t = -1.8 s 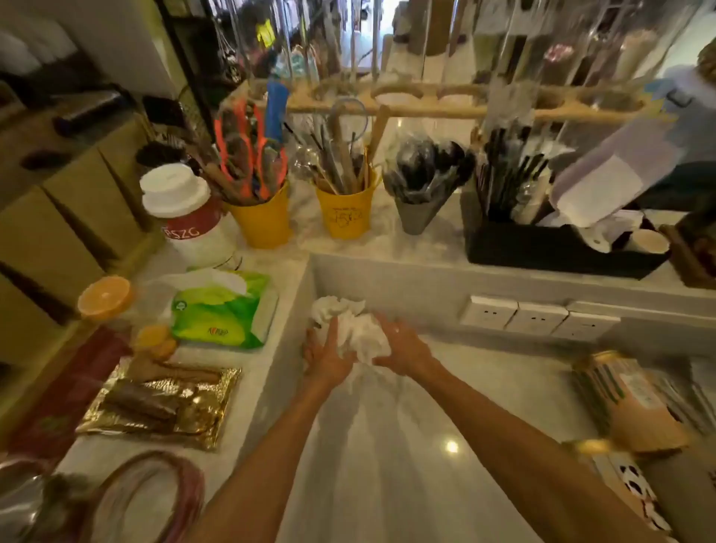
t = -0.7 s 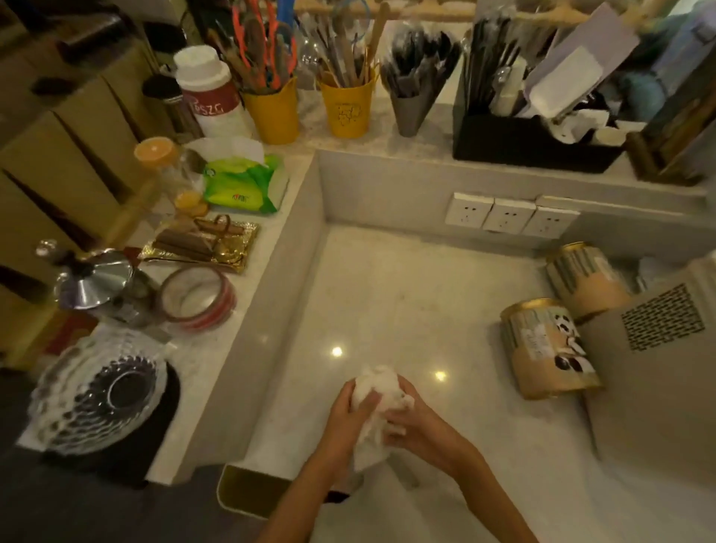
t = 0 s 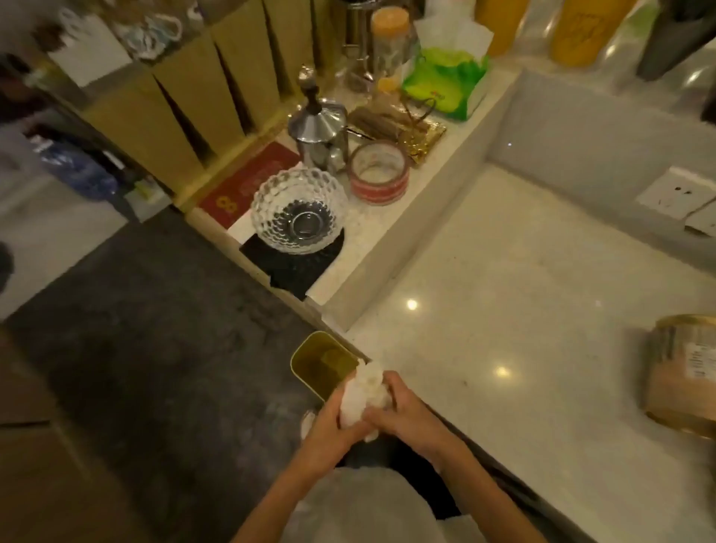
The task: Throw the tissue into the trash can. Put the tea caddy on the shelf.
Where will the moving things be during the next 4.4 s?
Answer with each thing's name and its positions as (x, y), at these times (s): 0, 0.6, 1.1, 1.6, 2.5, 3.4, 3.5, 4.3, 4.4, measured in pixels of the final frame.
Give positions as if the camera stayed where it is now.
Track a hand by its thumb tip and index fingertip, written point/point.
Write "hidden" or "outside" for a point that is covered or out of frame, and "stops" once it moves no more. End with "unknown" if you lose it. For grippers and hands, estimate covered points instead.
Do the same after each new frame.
crumpled white tissue: (365, 396) (348, 385) (340, 381) (343, 370) (343, 370) hidden hidden hidden hidden
small panda tea caddy with gold lid: (685, 375) (685, 375) (685, 375) (685, 375) (685, 375) (695, 371) (696, 365) (336, 453) (240, 510)

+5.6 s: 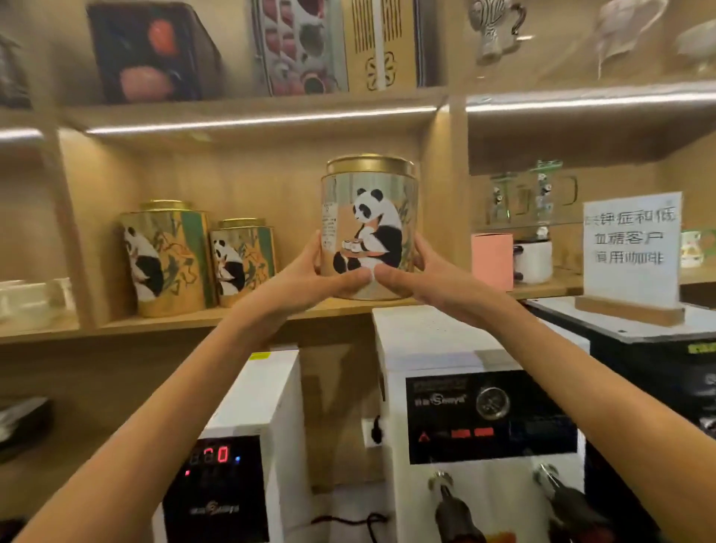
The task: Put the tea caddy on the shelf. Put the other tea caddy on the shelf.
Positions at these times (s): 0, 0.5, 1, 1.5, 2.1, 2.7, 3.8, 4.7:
small panda tea caddy with gold lid: (368, 228) (309, 265) stops
left hand: (372, 266)/(343, 223) (310, 288)/(293, 265) (306, 287)/(288, 278) (302, 286)/(291, 285) (302, 287)/(291, 286) (281, 311)/(283, 313) unknown
right hand: (370, 272)/(389, 226) (305, 291)/(328, 264) (301, 289)/(328, 266) (308, 295)/(333, 274) (308, 294)/(334, 273) (340, 306)/(343, 305) unknown

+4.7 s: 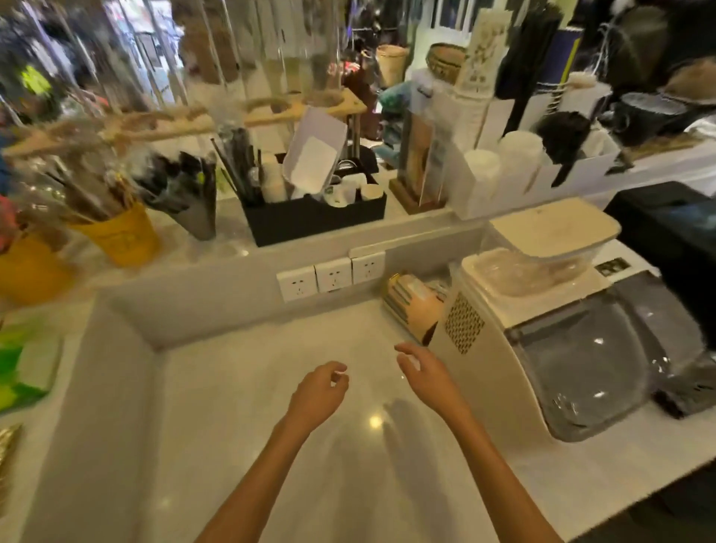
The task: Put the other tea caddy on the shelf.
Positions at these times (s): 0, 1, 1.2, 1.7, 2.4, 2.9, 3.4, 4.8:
small panda tea caddy with gold lid: (413, 305) (337, 378) (283, 491) hidden hidden hidden hidden hidden
left hand: (345, 378)/(346, 370) (329, 395)/(330, 397) (278, 539)/(287, 509) unknown
right hand: (398, 357)/(393, 349) (354, 340)/(351, 350) (301, 462)/(285, 454) unknown

